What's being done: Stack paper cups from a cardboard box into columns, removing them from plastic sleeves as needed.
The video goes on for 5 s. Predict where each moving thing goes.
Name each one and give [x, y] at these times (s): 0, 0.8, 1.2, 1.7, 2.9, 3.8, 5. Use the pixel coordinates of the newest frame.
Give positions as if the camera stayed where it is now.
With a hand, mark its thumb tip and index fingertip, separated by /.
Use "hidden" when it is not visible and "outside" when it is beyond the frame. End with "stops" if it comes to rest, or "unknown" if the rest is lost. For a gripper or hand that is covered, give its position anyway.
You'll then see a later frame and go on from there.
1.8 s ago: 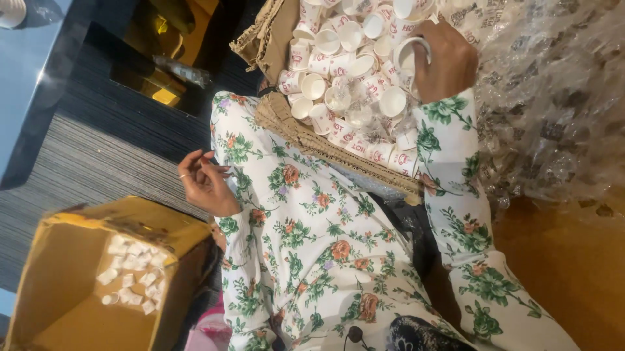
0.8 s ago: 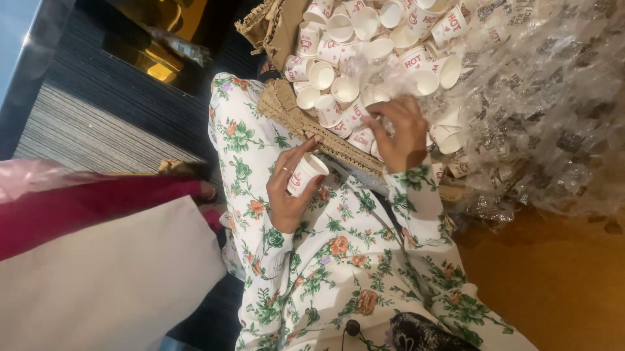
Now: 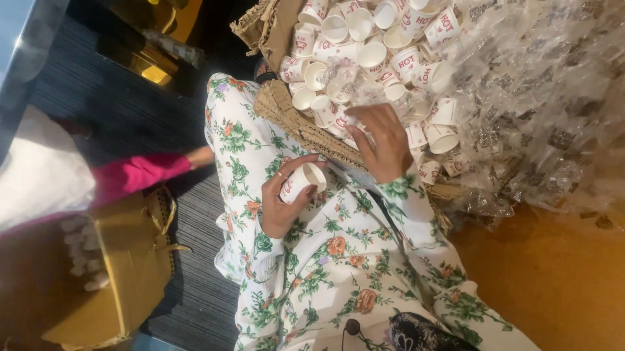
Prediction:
tall stack of white paper cups: [302, 183] [316, 186] [320, 179] [321, 190] [331, 191] [339, 185] [336, 178]
left hand: [314, 186]/[314, 158] [328, 198]/[321, 157] [335, 194]/[326, 158] [333, 207]/[326, 167] [337, 204]/[340, 169] [345, 200]/[340, 164] [343, 193]/[337, 160]
right hand: [345, 133]/[341, 122] [370, 179]/[362, 171] [408, 152]/[435, 139] [398, 158]/[401, 156] [444, 120]/[444, 108] [418, 135]/[431, 132] [392, 143]/[403, 136]

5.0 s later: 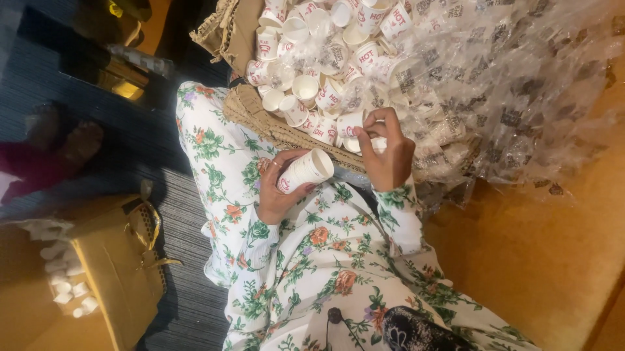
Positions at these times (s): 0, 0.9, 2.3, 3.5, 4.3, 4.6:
tall stack of white paper cups: [305, 172] [303, 172] [291, 166] [282, 166] stops
left hand: [312, 185]/[304, 154] [309, 187]/[301, 155] [296, 179]/[287, 152] [286, 179]/[275, 152] [290, 180]/[280, 153] [284, 180]/[274, 155]
right hand: [353, 132]/[363, 124] [370, 133]/[378, 118] [317, 166]/[309, 155] [312, 111]/[282, 98] [307, 167]/[300, 156] [306, 117]/[304, 112]

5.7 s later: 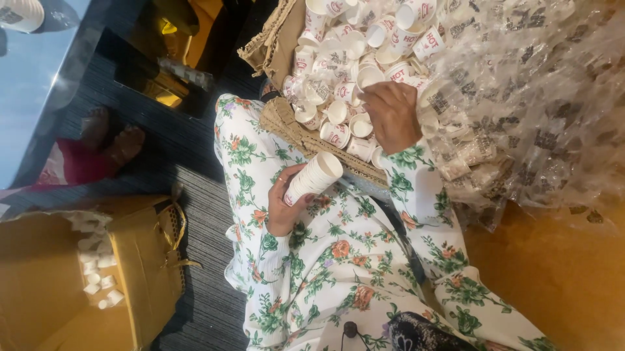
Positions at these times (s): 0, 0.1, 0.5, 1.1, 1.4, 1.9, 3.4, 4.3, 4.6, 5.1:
white paper cup with red print: hidden hidden hidden [408, 34] [336, 171] hidden hidden hidden hidden hidden
left hand: [312, 193]/[305, 167] [311, 192]/[303, 167] [313, 196]/[307, 169] [310, 193]/[303, 166] [315, 195]/[308, 169] [305, 194]/[301, 168] [305, 194]/[300, 170] [301, 196]/[297, 172] [298, 191]/[296, 168] [294, 190]/[293, 168]
right hand: [365, 111]/[361, 98] [364, 123]/[357, 117] [344, 169]/[335, 156] [395, 36]/[401, 30] [353, 168]/[348, 164] [360, 129]/[344, 131] [353, 142]/[348, 113] [352, 112]/[345, 106] [339, 165]/[334, 159] [339, 146]/[331, 121]

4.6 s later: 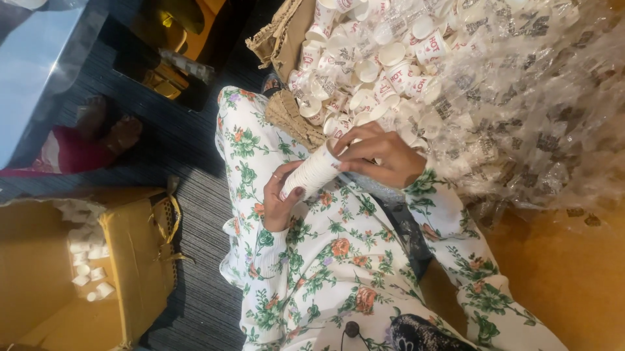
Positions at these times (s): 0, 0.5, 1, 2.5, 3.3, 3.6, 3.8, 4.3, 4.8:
tall stack of white paper cups: [311, 172] [310, 172] [307, 166] [328, 168] [408, 126] [420, 120] [426, 114] [400, 169] [354, 192]
clear plastic sleeve: [340, 56] [340, 56] [340, 56] [340, 56] [340, 56] [374, 22] [382, 15] [353, 61] [323, 95]
left hand: [302, 188]/[300, 165] [298, 187]/[296, 165] [290, 177]/[295, 160] [275, 152]/[308, 157] [317, 36]/[314, 17] [333, 49]/[332, 39] [339, 66]/[345, 51] [330, 153]/[332, 136] [307, 168]/[295, 152]
right hand: [346, 163]/[341, 158] [344, 145]/[337, 119] [340, 143]/[334, 119] [378, 156]/[366, 145] [408, 116]/[399, 91] [428, 113]/[419, 91] [442, 124]/[435, 94] [421, 153]/[389, 129] [361, 226]/[337, 179]

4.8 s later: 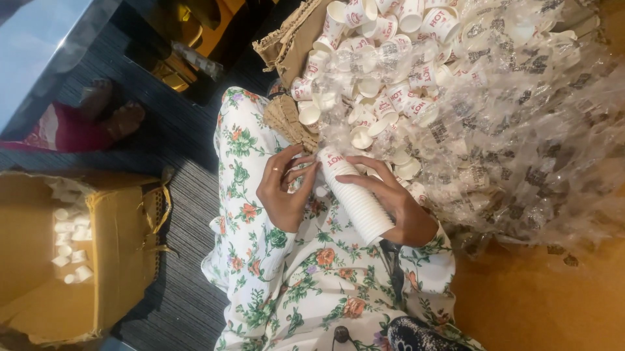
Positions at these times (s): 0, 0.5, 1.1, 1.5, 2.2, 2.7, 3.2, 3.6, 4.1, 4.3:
tall stack of white paper cups: [354, 195] [342, 190] [322, 181] [315, 178] [327, 150] [334, 138] [338, 137] [340, 143] [241, 127] [41, 66]
clear plastic sleeve: [338, 98] [331, 100] [320, 96] [295, 102] [313, 131] [334, 141] [337, 136] [340, 139] [230, 122] [34, 70]
left hand: [311, 167]/[302, 150] [303, 167]/[303, 157] [289, 168]/[289, 160] [291, 167]/[290, 163] [325, 191]/[328, 184] [318, 194]/[324, 177] [323, 173]/[336, 152] [331, 186]/[347, 163] [273, 154]/[251, 134] [121, 71]/[54, 74]
right hand: [358, 229]/[340, 181] [346, 221]/[342, 162] [332, 206]/[338, 160] [323, 205]/[325, 155] [345, 174]/[356, 157] [362, 165]/[364, 153] [337, 189]/[338, 180] [352, 180]/[361, 168] [350, 183]/[356, 180] [386, 173]/[390, 184]

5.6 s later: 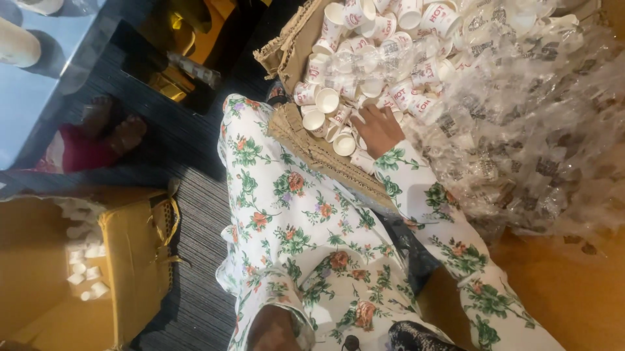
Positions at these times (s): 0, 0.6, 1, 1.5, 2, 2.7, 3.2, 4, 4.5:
short stack of white paper cups: hidden [382, 180] [340, 177] [333, 188] [327, 181] [333, 186] [332, 185] [322, 184] [321, 188]
white paper cup with red print: hidden hidden hidden hidden hidden [408, 128] [359, 187] hidden hidden
white paper cup with red print: hidden hidden hidden hidden hidden hidden [396, 146] [386, 131] hidden
left hand: outside/[324, 329] [395, 203]/[396, 159] [354, 185]/[344, 161] [342, 190]/[345, 168] [334, 187]/[328, 161] [326, 189]/[337, 170] [347, 194]/[338, 158] [334, 188]/[330, 163] [329, 191]/[327, 165]
right hand: [369, 132]/[353, 119] [403, 168]/[403, 147] [385, 171]/[384, 156] [369, 184]/[361, 177] [384, 145]/[381, 138] [406, 140]/[401, 116] [372, 173]/[364, 150] [390, 150]/[386, 146] [379, 171]/[371, 168]

